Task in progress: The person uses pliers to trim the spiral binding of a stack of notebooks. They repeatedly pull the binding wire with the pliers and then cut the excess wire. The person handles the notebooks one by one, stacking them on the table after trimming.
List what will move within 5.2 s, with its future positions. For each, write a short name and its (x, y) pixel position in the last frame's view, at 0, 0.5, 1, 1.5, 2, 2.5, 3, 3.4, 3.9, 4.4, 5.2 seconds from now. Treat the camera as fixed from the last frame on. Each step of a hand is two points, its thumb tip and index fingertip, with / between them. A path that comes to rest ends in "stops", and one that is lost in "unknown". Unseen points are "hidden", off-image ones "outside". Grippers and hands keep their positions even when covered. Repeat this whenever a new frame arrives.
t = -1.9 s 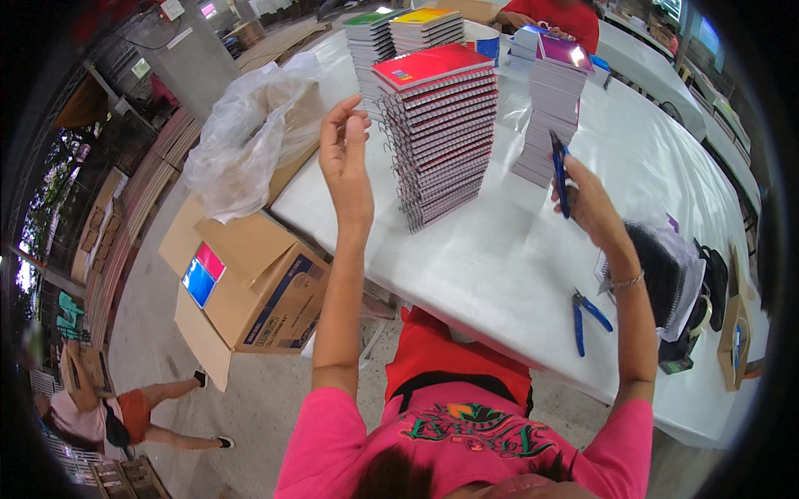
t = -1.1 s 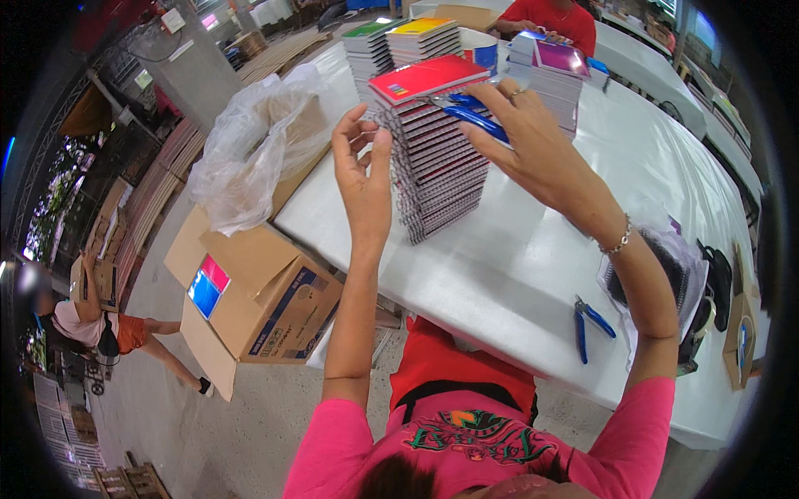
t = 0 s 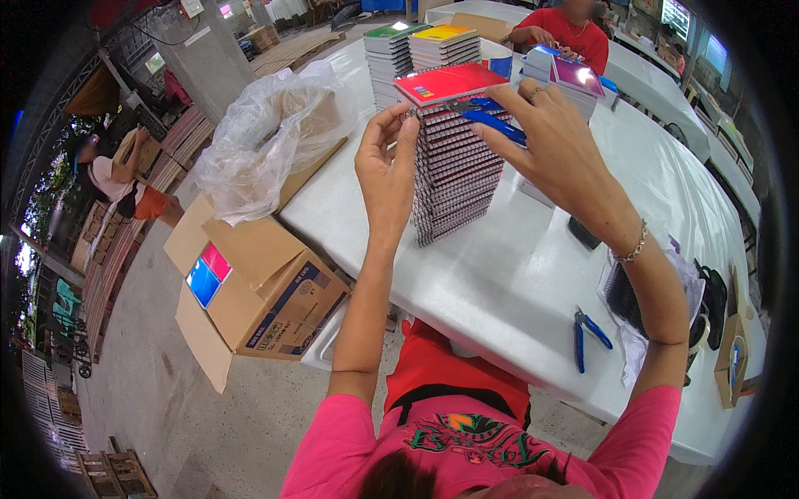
blue-handled cutting pliers: (484, 116) (472, 120) (473, 127) (468, 125) (469, 124) (468, 124) (483, 124) (472, 131) (479, 134) (469, 139) (473, 145)
left hand: (414, 122)/(407, 109) (415, 122)/(412, 109) (415, 123)/(415, 111) (417, 124)/(417, 111) (420, 123)/(416, 110) (417, 124)/(413, 110) (401, 117)/(408, 112) (418, 124)/(411, 113) (409, 127)/(407, 121) (418, 134)/(412, 127) (420, 139)/(410, 126)
right hand: (482, 132)/(495, 95) (467, 135)/(484, 102) (468, 141)/(485, 111) (461, 138)/(485, 123) (460, 134)/(484, 118) (459, 133)/(480, 114) (477, 142)/(493, 105) (468, 147)/(483, 115) (468, 150)/(489, 124) (463, 155)/(482, 127) (465, 163)/(480, 129)

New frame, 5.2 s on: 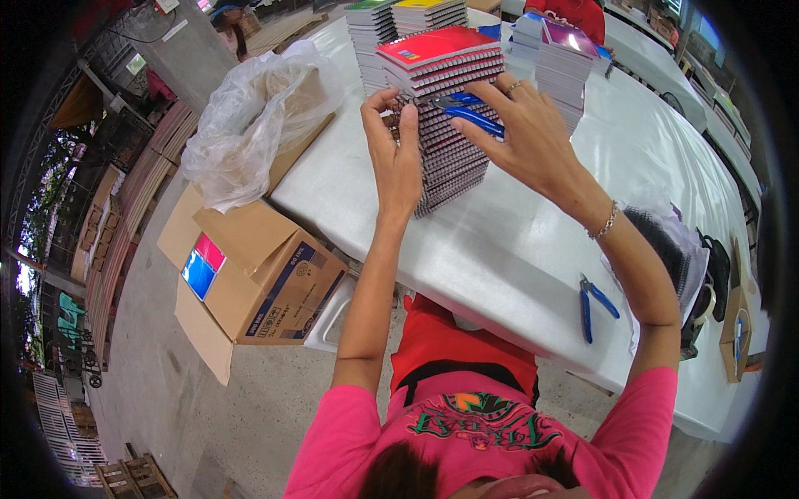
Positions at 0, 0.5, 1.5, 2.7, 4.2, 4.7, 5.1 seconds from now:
blue-handled cutting pliers: (464, 109) (465, 114) (465, 119) (467, 125) (464, 140) (469, 141) (461, 141)
bunch of black spiral wire offcuts: (392, 116) (392, 118) (397, 128) (398, 136) (398, 142) stops
left hand: (408, 106)/(397, 94) (407, 107)/(402, 102) (416, 119)/(407, 110) (419, 125)/(406, 116) (417, 131)/(408, 123) (421, 137)/(407, 125) (418, 138)/(410, 129)
right hand: (458, 127)/(471, 93) (455, 127)/(474, 107) (461, 135)/(477, 98) (459, 143)/(474, 108) (453, 153)/(473, 136) (463, 159)/(477, 128) (455, 158)/(470, 127)

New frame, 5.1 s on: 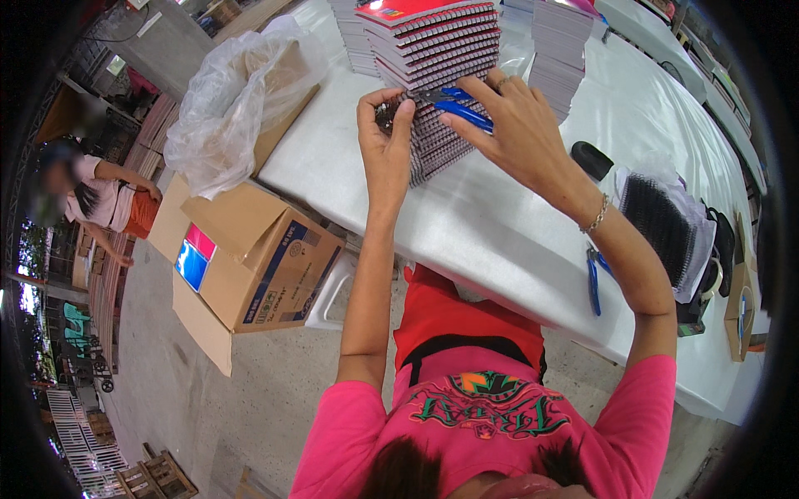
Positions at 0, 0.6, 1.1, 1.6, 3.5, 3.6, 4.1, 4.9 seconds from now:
blue-handled cutting pliers: (454, 104) (466, 109) (452, 111) (466, 117) (465, 133) (465, 133) (459, 132) (463, 141)
bunch of black spiral wire offcuts: (386, 114) (376, 117) (387, 120) (376, 124) (398, 132) (398, 132) (391, 137) (380, 141)
left hand: (407, 103)/(399, 94) (388, 102)/(380, 92) (410, 111)/(397, 103) (386, 106)/(386, 99) (386, 114)/(395, 117) (385, 114)/(395, 118) (418, 133)/(406, 119) (396, 125)/(395, 120)
right hand: (449, 121)/(464, 88) (458, 126)/(475, 96) (448, 128)/(465, 97) (458, 132)/(473, 105) (457, 146)/(471, 115) (456, 147)/(471, 116) (453, 147)/(468, 118) (455, 155)/(473, 130)

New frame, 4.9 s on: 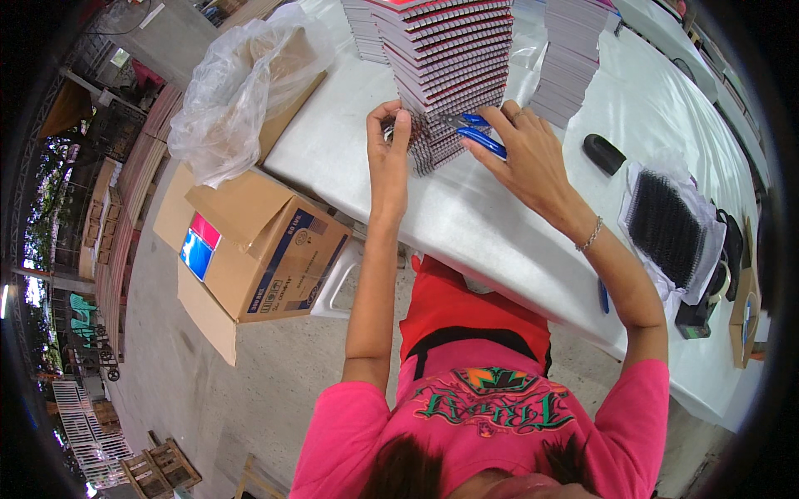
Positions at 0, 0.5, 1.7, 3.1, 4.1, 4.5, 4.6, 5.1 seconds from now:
blue-handled cutting pliers: (474, 130) (466, 127) (495, 213) (498, 152) (470, 147) stops
bunch of black spiral wire offcuts: (390, 128) (403, 131) (376, 138) (412, 139) (416, 138) (416, 139) (413, 139) (407, 141)
left hand: (405, 112)/(405, 107) (426, 126)/(419, 118) (358, 124)/(375, 123) (429, 139)/(411, 120) (423, 132)/(422, 122) (423, 132)/(423, 124) (420, 132)/(421, 124) (425, 136)/(409, 120)
right hand: (466, 144)/(485, 119) (461, 140)/(478, 123) (491, 227)/(502, 201) (489, 167)/(500, 143) (460, 164)/(481, 130) (461, 159)/(478, 138) stops

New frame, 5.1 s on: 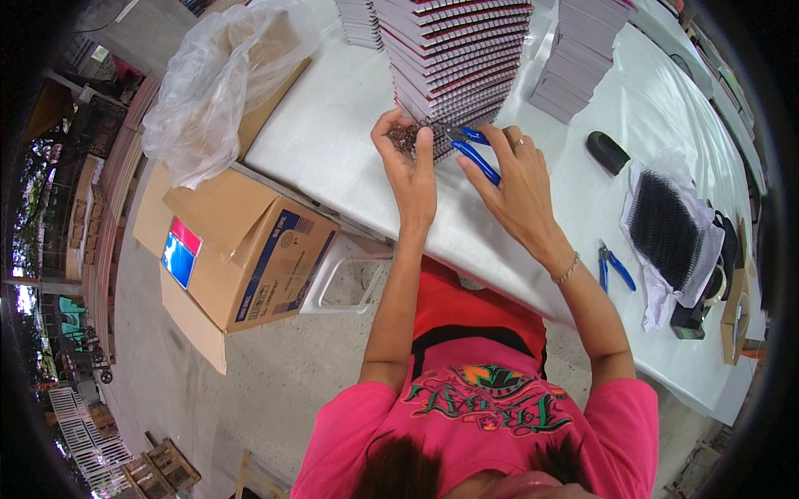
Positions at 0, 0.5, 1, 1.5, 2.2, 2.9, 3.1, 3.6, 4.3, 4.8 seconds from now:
blue-handled cutting pliers: (471, 146) (475, 151) (469, 151) (470, 150) (467, 152) (466, 158) (462, 156) (471, 162) stops
bunch of black spiral wire offcuts: (402, 136) (400, 139) (411, 145) (409, 146) (408, 146) (405, 149) (405, 151) (398, 155) (407, 157) (407, 160)
left hand: (422, 130)/(404, 112) (412, 128)/(407, 118) (430, 138)/(416, 123) (422, 137)/(415, 125) (428, 141)/(411, 126) (424, 143)/(406, 126) (427, 147)/(413, 131) (413, 145)/(403, 135) (424, 147)/(417, 138) (431, 154)/(412, 138)
right hand: (462, 163)/(483, 132) (464, 164)/(481, 141) (458, 166)/(479, 135) (460, 164)/(476, 141) (457, 166)/(476, 136) (456, 172)/(474, 144) (454, 169)/(471, 144) (461, 175)/(478, 149) (456, 171)/(471, 156) (459, 177)/(476, 147)

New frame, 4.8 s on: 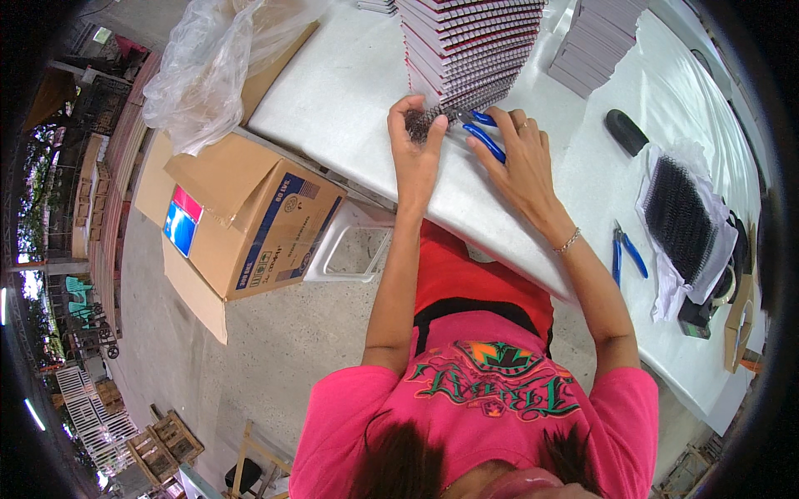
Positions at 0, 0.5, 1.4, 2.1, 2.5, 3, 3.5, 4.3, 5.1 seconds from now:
left hand: (443, 118)/(423, 101) (437, 118)/(430, 109) (441, 124)/(429, 111) (441, 122)/(428, 111) (440, 122)/(427, 110) (433, 124)/(416, 109) (440, 129)/(431, 117) (441, 133)/(429, 120) (441, 137)/(429, 120)
right hand: (472, 143)/(490, 114) (468, 140)/(485, 124) (463, 146)/(481, 131) (470, 147)/(488, 119) (467, 147)/(485, 118) (474, 148)/(492, 128) (465, 146)/(482, 122) stops

